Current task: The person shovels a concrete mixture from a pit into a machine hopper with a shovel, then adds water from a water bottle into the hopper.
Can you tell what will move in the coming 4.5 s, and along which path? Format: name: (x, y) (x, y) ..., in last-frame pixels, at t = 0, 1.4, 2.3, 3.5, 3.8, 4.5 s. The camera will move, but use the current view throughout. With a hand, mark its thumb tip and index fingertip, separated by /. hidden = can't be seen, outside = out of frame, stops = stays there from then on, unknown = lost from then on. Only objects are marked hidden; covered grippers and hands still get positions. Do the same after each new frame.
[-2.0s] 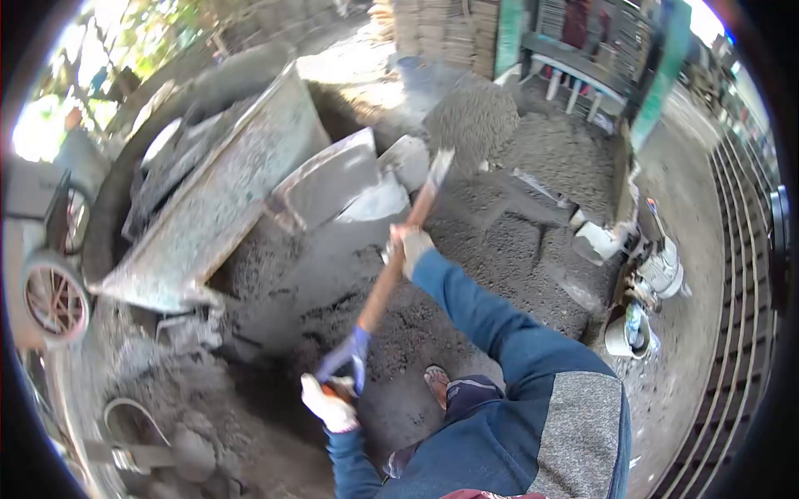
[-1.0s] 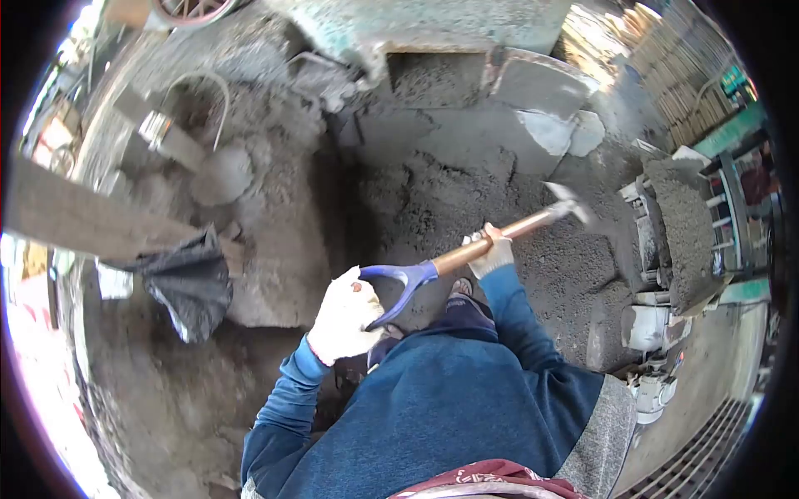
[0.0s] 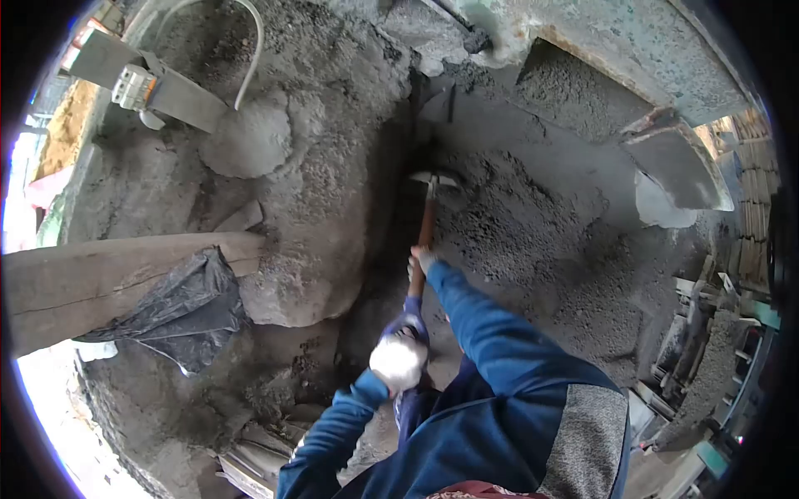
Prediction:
shovel with wooden shaft and blue grip: (426, 235) (422, 243) (396, 288) (674, 361) hidden (654, 426)
left hand: (420, 361)/(418, 354) (419, 363)/(415, 359) (348, 392)/(360, 395) (545, 344)/(541, 365) (725, 421)/(726, 423) (559, 371)/(557, 368)
right hand: (409, 250)/(412, 251) (417, 223)/(422, 225) (383, 313)/(384, 316) (669, 338)/(668, 340) unknown

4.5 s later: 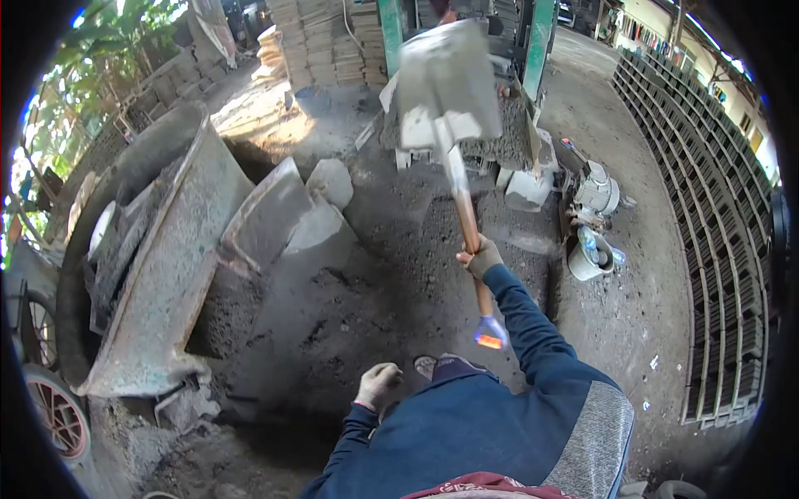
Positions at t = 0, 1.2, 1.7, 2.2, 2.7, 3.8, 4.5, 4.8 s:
shovel with wooden shaft and blue grip: (467, 222) (450, 424) (445, 392) (457, 300) (506, 211) (496, 159) (524, 188) (506, 126)
left hand: (394, 369)/(398, 367) (420, 357)/(422, 370) (444, 327)/(443, 341) (477, 274)/(477, 282) (522, 188)/(519, 193) (506, 136)/(504, 139) (537, 173)/(537, 176) (510, 119)/(508, 123)
right hand: (456, 257)/(463, 248) (503, 405)/(506, 386) (517, 390)/(523, 375) (543, 399)/(541, 401) (567, 360)/(561, 362) (552, 302)/(549, 305) (561, 357)/(555, 359) (544, 226)/(540, 231)

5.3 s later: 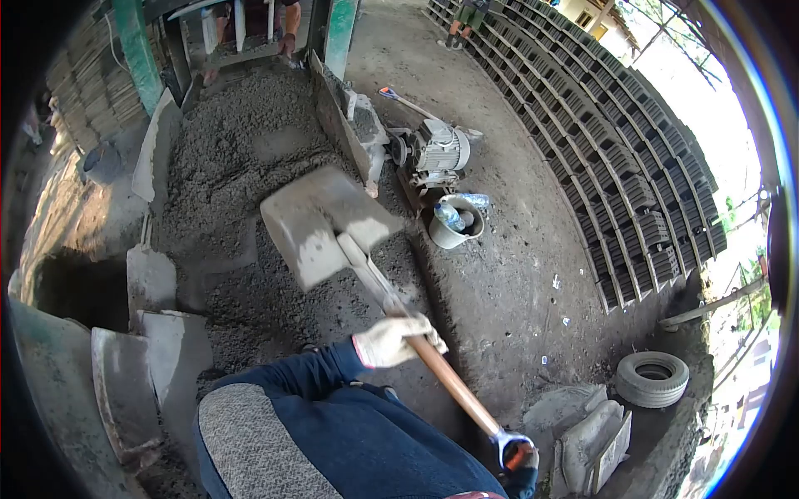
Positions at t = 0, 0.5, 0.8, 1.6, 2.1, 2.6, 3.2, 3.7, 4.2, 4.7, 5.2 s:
shovel with wooden shaft and blue grip: (407, 329) (348, 231) (425, 263) (270, 179) (329, 376) outside outside outside outside (414, 470) (355, 484)
left hand: (424, 319)/(425, 325) (341, 188)/(347, 202) (396, 235)/(442, 250) (256, 147)/(263, 156) (315, 370)/(323, 374) (294, 494)/(299, 487) outside (325, 476)/(324, 472) outside (517, 468)/(512, 463) (443, 493)/(443, 486)
right hand: (510, 437)/(508, 437) (491, 394)/(488, 396) (703, 370)/(712, 343) (466, 264)/(478, 263) (471, 337)/(471, 338) outside outside outside outside (419, 459)/(421, 458) (367, 478)/(368, 478)

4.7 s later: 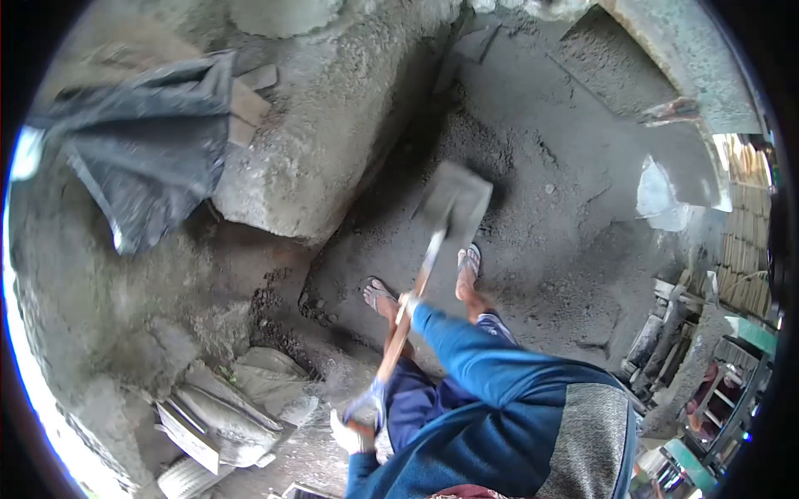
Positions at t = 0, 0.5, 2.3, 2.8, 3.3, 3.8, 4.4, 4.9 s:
shovel with wooden shaft and blue grip: (413, 299) (437, 214) (394, 265) (415, 189) (485, 221) (687, 355) (428, 287) (468, 235)
left hand: (337, 418)/(345, 413) (359, 306)/(372, 316) (304, 385)/(316, 394) (348, 271)/(359, 282) (357, 286)/(368, 306) (632, 331)/(622, 343) (313, 381)/(313, 379) (390, 286)/(401, 303)
right hand: (399, 300)/(402, 304) (417, 223)/(417, 225) (375, 278)/(375, 285) (399, 192)/(403, 195) (460, 224)/(461, 227) (681, 335)/(676, 334) (400, 297)/(401, 299) (447, 235)/(448, 236)

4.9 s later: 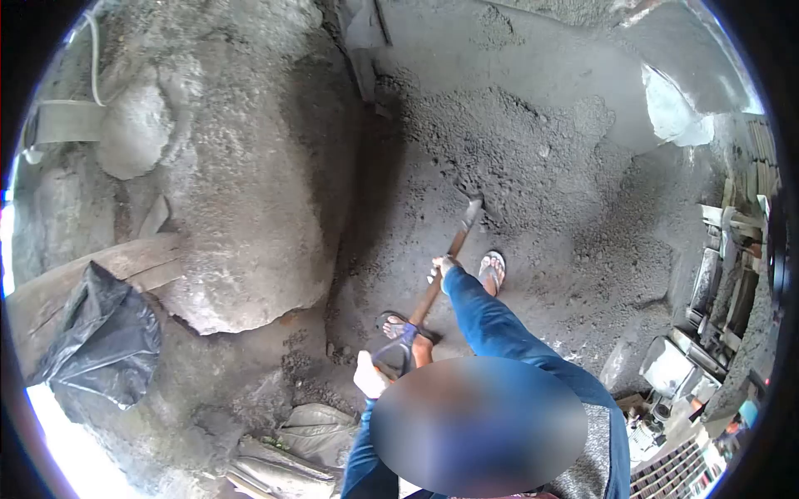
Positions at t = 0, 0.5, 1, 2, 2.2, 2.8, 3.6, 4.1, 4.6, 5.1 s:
shovel with wooden shaft and blue grip: (448, 258) (554, 289) hidden (702, 395) (548, 388) (611, 323) (594, 107) (552, 232) (688, 429) hidden
left hand: (363, 354)/(379, 369) (373, 389)/(395, 407) unknown
right hand: (432, 258)/(435, 259) (518, 290)/(520, 295) unknown

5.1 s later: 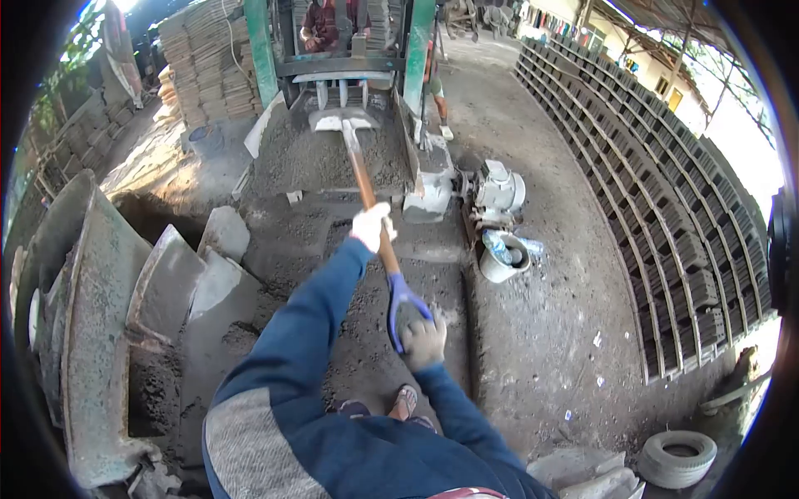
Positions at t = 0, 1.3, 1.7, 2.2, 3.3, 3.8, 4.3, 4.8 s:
shovel with wooden shaft and blue grip: (368, 200) (185, 408) (252, 424) (348, 400) (367, 251) (351, 303) (326, 238) (354, 250)
left hand: (387, 205)/(383, 211) (173, 392)/(176, 398) (237, 407)/(239, 412) (345, 378)/(346, 384) (361, 217)/(363, 229) (352, 281)/(355, 288) (331, 240)/(329, 237) (370, 261)/(370, 263)
right hand: (409, 338)/(411, 336) (289, 421)/(292, 422) (384, 431)/(385, 431) (478, 448)/(479, 453) (450, 357)/(455, 349) (475, 374)/(471, 377) (347, 254)/(351, 246) (401, 270)/(411, 262)

